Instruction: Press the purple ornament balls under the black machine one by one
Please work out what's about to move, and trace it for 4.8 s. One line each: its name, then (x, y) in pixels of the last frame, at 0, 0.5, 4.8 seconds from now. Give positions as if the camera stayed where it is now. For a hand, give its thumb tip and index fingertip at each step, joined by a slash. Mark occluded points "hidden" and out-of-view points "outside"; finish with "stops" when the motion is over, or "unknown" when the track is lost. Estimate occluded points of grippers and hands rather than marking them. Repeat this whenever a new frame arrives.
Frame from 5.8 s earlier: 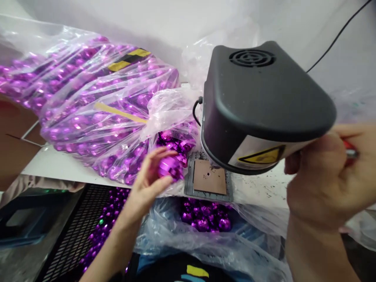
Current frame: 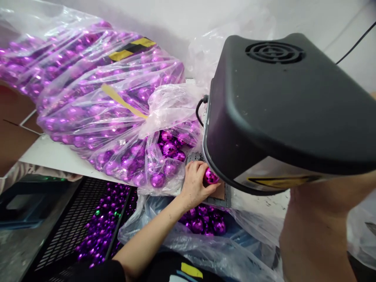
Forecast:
purple ornament ball: (211, 177) (197, 168) hidden
left hand: (219, 184)/(213, 168) (206, 171)/(201, 161) (171, 155)/(182, 148)

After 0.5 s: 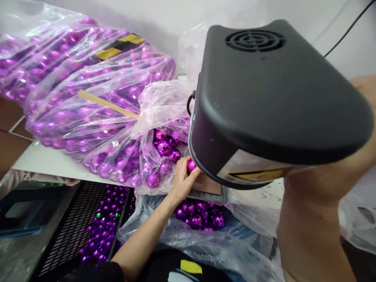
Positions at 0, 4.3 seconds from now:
left hand: (201, 168)/(197, 159) (166, 154)/(176, 147)

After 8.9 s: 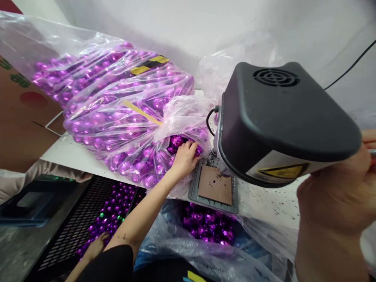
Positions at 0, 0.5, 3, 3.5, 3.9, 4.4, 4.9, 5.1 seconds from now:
red-handled press lever: hidden (370, 145) hidden hidden hidden (362, 173) (370, 161) (363, 137)
purple ornament ball: hidden (205, 177) (218, 181) (218, 181) hidden hidden hidden hidden
purple ornament ball: hidden hidden hidden hidden hidden (189, 161) (194, 166) (203, 173)
right hand: (328, 137)/(312, 142) (350, 128)/(316, 140) unknown

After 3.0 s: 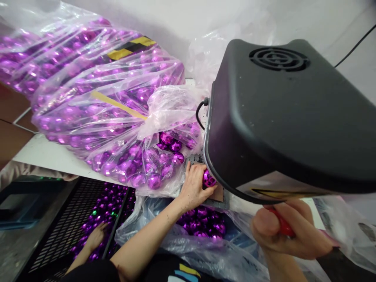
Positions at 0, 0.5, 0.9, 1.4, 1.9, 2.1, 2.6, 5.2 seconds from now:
red-handled press lever: hidden hidden hidden (372, 184) outside outside (374, 134) outside
purple ornament ball: hidden hidden hidden (179, 157) (183, 165) (193, 171) (203, 176) (207, 180)
left hand: (216, 186)/(215, 173) (215, 187)/(213, 172) (220, 243)/(216, 197) (183, 161)/(182, 153) (183, 168)/(185, 155) (197, 173)/(196, 162) (210, 181)/(207, 169) (214, 188)/(210, 171)

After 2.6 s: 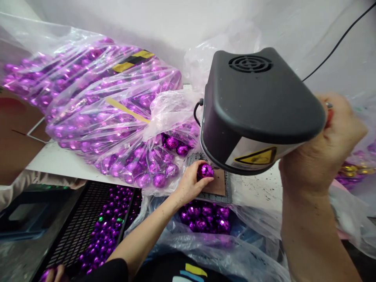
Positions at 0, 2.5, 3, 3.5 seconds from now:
red-handled press lever: (329, 115) (345, 151) (342, 140) (332, 122)
left hand: (211, 177)/(209, 165) (216, 183)/(211, 167) (186, 161)/(192, 155) (191, 160)/(190, 146)
right hand: (312, 94)/(291, 121) (330, 146)/(291, 144) (312, 127)/(290, 131) (308, 104)/(288, 117)

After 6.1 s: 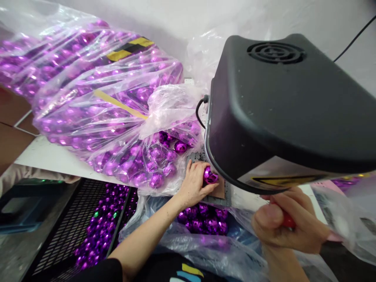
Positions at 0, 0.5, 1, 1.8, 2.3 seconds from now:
red-handled press lever: (285, 218) (305, 203) (342, 177) outside outside
purple ornament ball: (180, 146) (180, 146) (180, 146) (201, 174) (196, 171)
left hand: (217, 184)/(214, 168) (217, 183)/(214, 168) (209, 199)/(207, 171) (205, 180)/(205, 168) (196, 170)/(197, 163)

